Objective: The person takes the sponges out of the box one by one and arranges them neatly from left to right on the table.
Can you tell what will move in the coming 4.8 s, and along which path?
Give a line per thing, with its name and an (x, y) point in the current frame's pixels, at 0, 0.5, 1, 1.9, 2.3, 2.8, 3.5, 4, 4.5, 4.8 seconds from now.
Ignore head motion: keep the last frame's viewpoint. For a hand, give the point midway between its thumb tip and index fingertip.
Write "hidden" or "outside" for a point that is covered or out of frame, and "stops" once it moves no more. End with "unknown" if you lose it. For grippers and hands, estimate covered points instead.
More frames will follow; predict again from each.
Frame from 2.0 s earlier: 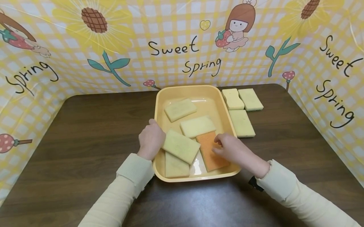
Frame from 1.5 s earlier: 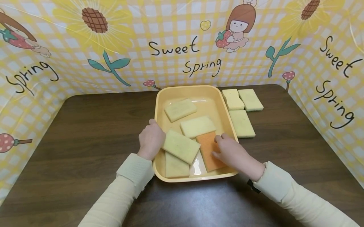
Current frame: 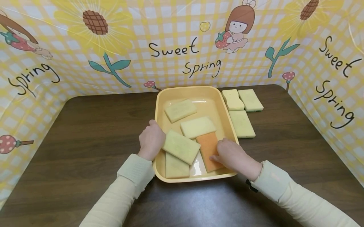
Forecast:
orange sponge: (212, 152) (210, 152) (209, 152) (211, 151) (215, 147) (223, 132) (237, 121) (248, 117) (257, 115) (261, 115)
right hand: (210, 156) (209, 152) (208, 150) (212, 145) (215, 140) (224, 127) (239, 116) (251, 111) (260, 110) (263, 111)

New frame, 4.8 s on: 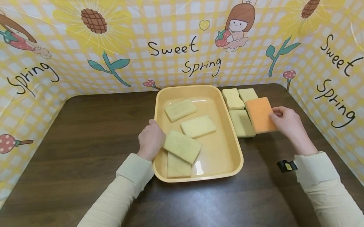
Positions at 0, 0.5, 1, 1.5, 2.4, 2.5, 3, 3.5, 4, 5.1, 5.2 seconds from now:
orange sponge: (262, 115) (268, 118) (270, 119) (270, 121) (263, 123) stops
right hand: (263, 110) (269, 114) (272, 117) (272, 119) (264, 122) (264, 122) (262, 122) (262, 122) (262, 121) (254, 111) (251, 110)

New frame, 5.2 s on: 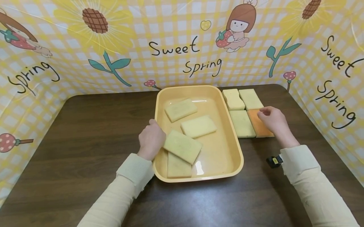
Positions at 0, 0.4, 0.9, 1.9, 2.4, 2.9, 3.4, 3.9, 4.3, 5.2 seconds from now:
right hand: (251, 111) (231, 112) (213, 125) (189, 145) (187, 146) (188, 147) (187, 147) (186, 144) (186, 145) (187, 147)

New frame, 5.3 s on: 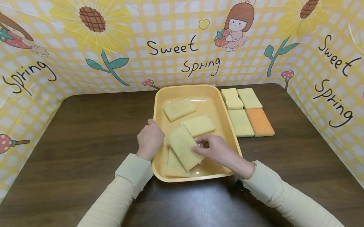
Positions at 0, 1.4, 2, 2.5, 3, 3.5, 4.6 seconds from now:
yellow-green sponge: (186, 148) (220, 141) (242, 139) (258, 138) (261, 143) (256, 152) (253, 154)
right hand: (188, 148) (224, 144) (245, 140) (260, 141) (264, 145) (258, 153) (255, 157)

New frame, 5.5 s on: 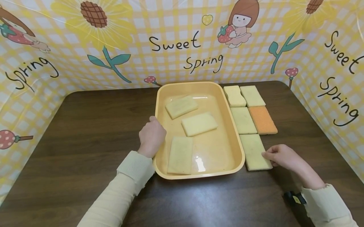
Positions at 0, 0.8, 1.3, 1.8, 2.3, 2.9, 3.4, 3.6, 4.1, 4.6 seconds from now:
right hand: (257, 155) (257, 155) (257, 155) (258, 151) (244, 140) (208, 145) (187, 156) (183, 157) (187, 159) (188, 160)

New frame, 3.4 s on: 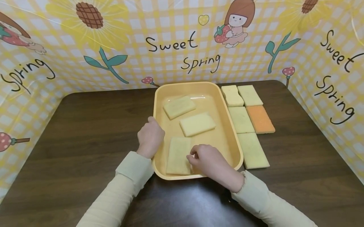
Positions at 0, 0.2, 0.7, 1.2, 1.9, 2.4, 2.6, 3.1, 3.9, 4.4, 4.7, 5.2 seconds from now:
yellow-green sponge: (179, 156) (179, 156) (181, 155) (182, 157) (180, 156) (179, 156) (179, 155) (177, 154) (178, 154) (186, 149) (196, 146) (219, 139)
right hand: (184, 157) (181, 157) (185, 160) (186, 161) (186, 158) (184, 164) (184, 161) (180, 157) (180, 153) (188, 150) (199, 148) (221, 138)

